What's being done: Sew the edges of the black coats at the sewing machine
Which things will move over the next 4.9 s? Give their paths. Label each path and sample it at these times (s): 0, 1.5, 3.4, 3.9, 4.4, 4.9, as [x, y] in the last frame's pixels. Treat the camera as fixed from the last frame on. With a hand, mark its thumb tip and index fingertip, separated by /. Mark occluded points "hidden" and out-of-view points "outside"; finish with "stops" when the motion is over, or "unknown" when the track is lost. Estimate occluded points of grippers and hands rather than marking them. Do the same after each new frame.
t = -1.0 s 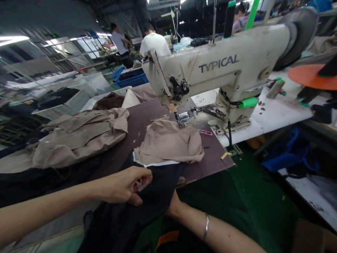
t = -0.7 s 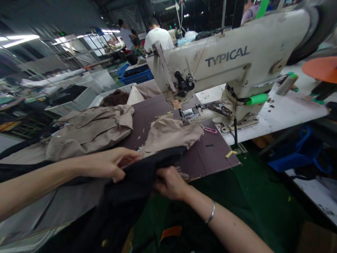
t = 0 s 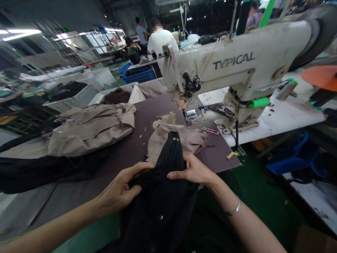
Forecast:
black coat with beige lining: [166, 181] [176, 182] [158, 194] [164, 189] [166, 186] [168, 186]
left hand: [139, 188]/[152, 166] [166, 155]/[170, 154] [137, 145]/[143, 144] [145, 151]/[142, 144] [163, 164]/[174, 164] [168, 167]/[169, 163]
right hand: [170, 175]/[170, 165] [198, 177]/[195, 164] [185, 190]/[173, 193] [191, 167]/[200, 175] [193, 167]/[198, 174] [189, 168]/[194, 170]

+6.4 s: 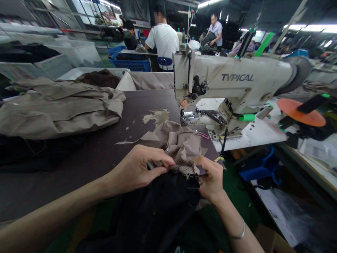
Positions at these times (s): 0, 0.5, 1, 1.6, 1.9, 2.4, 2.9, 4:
black coat with beige lining: [167, 191] [168, 192] [165, 186] [172, 184] [175, 185] [174, 185] [170, 184] [171, 179]
left hand: [167, 168]/[175, 168] [163, 170]/[167, 174] [169, 163]/[169, 162] [174, 165]/[177, 164] [175, 167]/[179, 166] [176, 168]/[175, 164] [173, 169]/[181, 146] [189, 154]/[190, 151]
right hand: [193, 169]/[192, 171] [191, 171]/[195, 177] [176, 176]/[184, 172] [187, 182]/[186, 145] [184, 172]/[181, 155] [189, 154]/[187, 151] [186, 158]/[184, 154] [188, 152]/[186, 144]

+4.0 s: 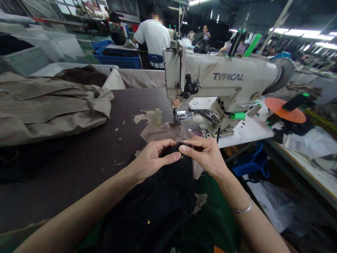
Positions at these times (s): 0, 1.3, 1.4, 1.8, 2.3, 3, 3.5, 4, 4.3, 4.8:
black coat with beige lining: [164, 183] [167, 198] [167, 199] [163, 201] [167, 199] [169, 201] [171, 200] [171, 202] [170, 197] [169, 198]
left hand: [182, 155]/[183, 152] [179, 167]/[179, 162] [179, 170]/[179, 164] [193, 161]/[182, 168] [175, 166]/[178, 163] [170, 170]/[180, 174] [176, 168]/[183, 168] [186, 170]/[190, 169] [178, 169]/[179, 165] [175, 168]/[174, 165]
right hand: [181, 153]/[179, 145] [179, 174]/[179, 167] [179, 175]/[179, 166] [180, 183]/[176, 177] [179, 178]/[179, 170] [178, 173]/[179, 167] [178, 172]/[179, 164] [181, 171]/[180, 173] [181, 171]/[180, 168] [180, 171]/[180, 171]

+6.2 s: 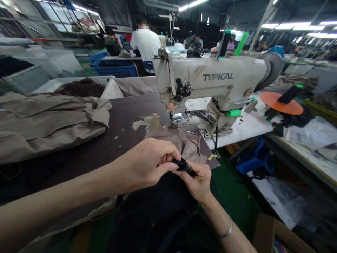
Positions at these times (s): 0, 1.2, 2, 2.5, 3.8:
left hand: [175, 165]/[178, 163] [182, 173]/[193, 171] [171, 170]/[179, 173] [173, 168]/[180, 170] [174, 165]/[176, 163]
right hand: [175, 171]/[176, 171] [178, 171]/[180, 176] [175, 173]/[176, 171] [176, 173]/[178, 172] [176, 173]/[173, 169]

